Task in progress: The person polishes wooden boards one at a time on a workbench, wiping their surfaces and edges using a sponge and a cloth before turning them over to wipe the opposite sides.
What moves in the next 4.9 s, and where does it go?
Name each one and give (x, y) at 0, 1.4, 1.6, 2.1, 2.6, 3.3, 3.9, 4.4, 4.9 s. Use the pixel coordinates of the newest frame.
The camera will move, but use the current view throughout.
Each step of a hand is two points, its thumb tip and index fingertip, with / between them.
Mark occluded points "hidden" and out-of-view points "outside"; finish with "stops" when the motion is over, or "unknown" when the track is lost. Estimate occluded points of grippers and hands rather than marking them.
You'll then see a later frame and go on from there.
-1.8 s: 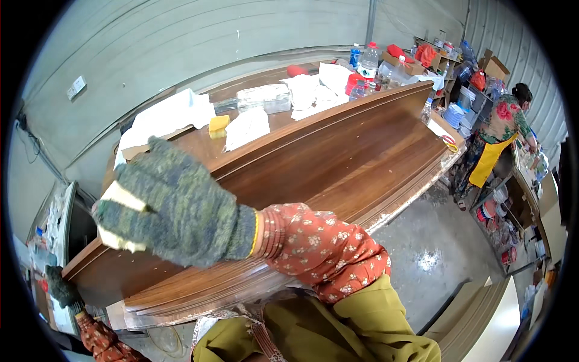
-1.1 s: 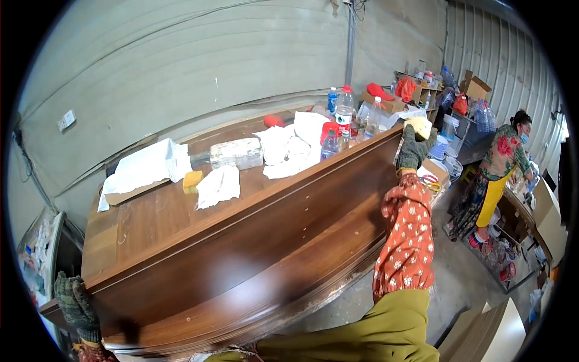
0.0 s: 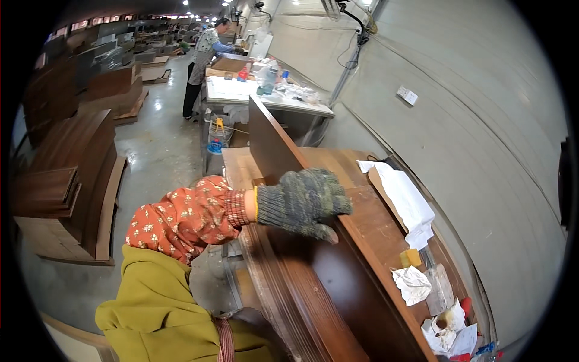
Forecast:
long brown wooden board: (339, 253) (283, 263) (286, 265) (223, 272) (105, 271) hidden (54, 168) (36, 211) (41, 211)
left hand: (330, 240)/(339, 208) (249, 335)/(261, 324) (246, 335)/(258, 325) (210, 329)/(221, 318) (87, 296)/(88, 285) unknown
right hand: outside/(433, 351) outside/(383, 352) (361, 361)/(377, 360) (296, 342)/(324, 319) (43, 235)/(39, 210) (29, 235)/(25, 217) (41, 201)/(47, 200) (35, 212)/(40, 219) (27, 201)/(27, 213)

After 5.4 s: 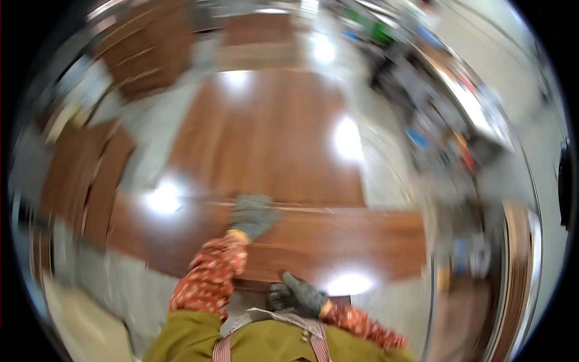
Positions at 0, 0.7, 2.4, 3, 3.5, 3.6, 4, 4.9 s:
long brown wooden board: (276, 243) (289, 215) stops
long brown wooden board: (528, 285) (528, 285) (528, 285) (480, 343) (474, 330) (487, 351) (487, 354) (469, 333)
left hand: (276, 211)/(266, 202) (258, 197)/(254, 182) (517, 317)/(519, 317) (517, 302)/(517, 302) (520, 293)/(520, 288) (521, 298)/(520, 292) (520, 307)/(519, 300) (520, 304)/(519, 299)
right hand: (289, 272)/(273, 289) (382, 298)/(371, 304) outside unknown

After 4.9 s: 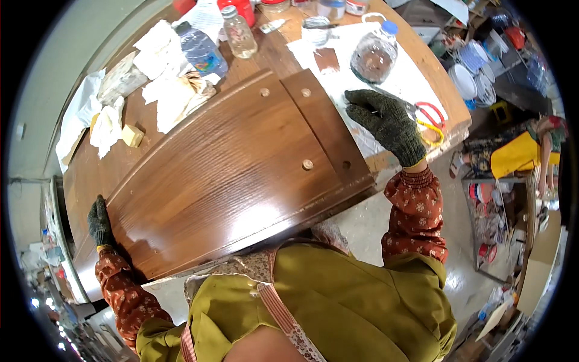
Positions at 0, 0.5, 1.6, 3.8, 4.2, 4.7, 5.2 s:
long brown wooden board: (217, 181) (216, 184) (172, 219) (121, 238) stops
yellow sponge: (132, 136) (132, 136) (136, 127) (213, 80) (213, 73) (223, 70) (220, 79)
stained off-white cloth: (181, 98) (181, 98) (181, 98) (157, 215) (116, 260) (108, 277) (104, 272)
left hand: (100, 201)/(101, 198) (104, 199)/(104, 201) (111, 195)/(116, 200) (154, 210)/(149, 197) (137, 246)/(122, 236) (126, 258)/(106, 254) (124, 256)/(105, 248)
right hand: (353, 113)/(355, 99) (363, 160)/(361, 137) (142, 140)/(137, 135) (235, 70)/(214, 66) (232, 67)/(214, 62) (240, 66)/(225, 58) (239, 72)/(228, 59)

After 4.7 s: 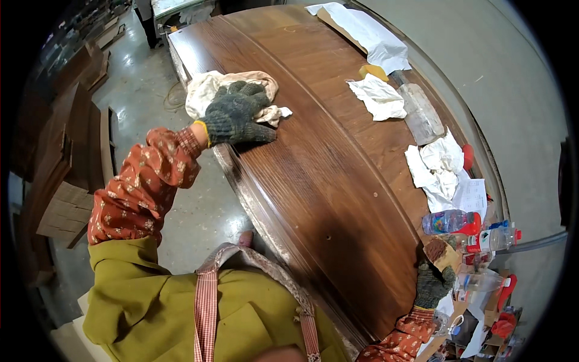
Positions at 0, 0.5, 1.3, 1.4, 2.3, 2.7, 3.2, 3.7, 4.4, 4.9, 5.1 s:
yellow sponge: (442, 254) (437, 253) (444, 253) (443, 243) (309, 103) (310, 57) (332, 70) (346, 90) (255, 27) (220, 15) (158, 42)
stained off-white cloth: (233, 93) (236, 85) (200, 90) (192, 96) (219, 126) (175, 87) (243, 80) (237, 35) (220, 30) (185, 47) (189, 44)
left hand: (263, 130)/(264, 94) (265, 126)/(266, 89) (211, 122)/(217, 95) (209, 122)/(216, 99) (203, 130)/(211, 111) (161, 94)/(153, 81) (227, 87)/(240, 64) (217, 30)/(233, 22) (205, 24)/(219, 23) (178, 35)/(185, 32) (181, 33)/(186, 30)
right hand: (446, 271)/(446, 246) (443, 271)/(446, 249) (454, 255)/(453, 237) (451, 232)/(449, 214) (337, 98)/(316, 86) (316, 55)/(313, 52) (339, 67)/(338, 64) (353, 88)/(353, 85) (249, 23)/(271, 21) (213, 17)/(228, 11) (156, 50)/(171, 28)

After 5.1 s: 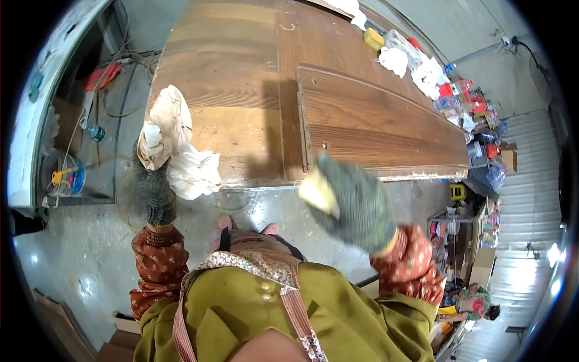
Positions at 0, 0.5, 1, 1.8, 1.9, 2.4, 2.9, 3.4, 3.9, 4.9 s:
yellow sponge: (318, 191) (366, 188) (437, 176) (426, 165) (419, 172) (451, 168) (469, 175) (475, 171) (477, 169) (475, 151)
stained off-white cloth: (178, 145) (250, 62) (381, 84) (379, 87) (377, 86) (426, 112) (442, 127) (448, 126) (446, 122) (449, 156)
left hand: (159, 147)/(150, 134) (251, 74)/(239, 40) (370, 80)/(386, 61) (382, 94)/(382, 74) (382, 93)/(380, 75) (428, 115)/(427, 101) (439, 128)/(444, 117) (446, 127)/(450, 118) (447, 124)/(448, 115) (448, 161)/(451, 149)
right hand: (315, 202)/(325, 152) (341, 205)/(379, 177) (425, 174)/(443, 170) (420, 171)/(435, 155) (411, 177)/(431, 160) (447, 170)/(458, 164) (465, 173)/(470, 173) (472, 170)/(477, 168) (472, 169)/(479, 164) (474, 153)/(479, 146)

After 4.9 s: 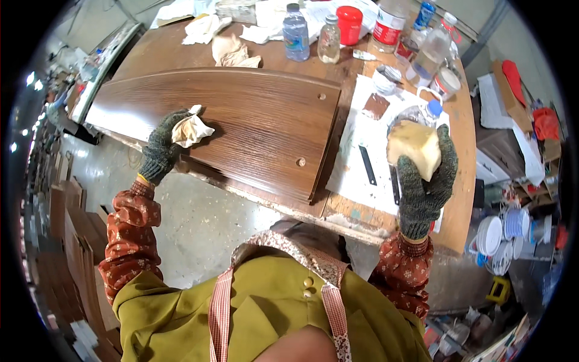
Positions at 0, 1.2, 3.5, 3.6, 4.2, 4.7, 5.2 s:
long brown wooden board: (222, 122) (222, 122) (222, 122) (222, 122) (222, 122) (169, 166) (176, 153)
yellow sponge: (413, 148) (387, 118) (279, 226) (287, 226) (376, 168) (349, 109) hidden
stained off-white cloth: (191, 129) (208, 104) (170, 249) (160, 243) (140, 197) (180, 248) (199, 244)
left hand: (187, 140)/(186, 113) (209, 103)/(205, 87) (170, 253)/(165, 238) (158, 248)/(149, 234) (139, 207)/(125, 183) (187, 245)/(187, 228) (216, 250)/(207, 236)
right hand: (404, 157)/(441, 133) (385, 128)/(413, 103) (256, 241)/(264, 212) (266, 237)/(278, 207) (363, 184)/(399, 150) (336, 119)/(343, 83) (204, 199)/(203, 200)

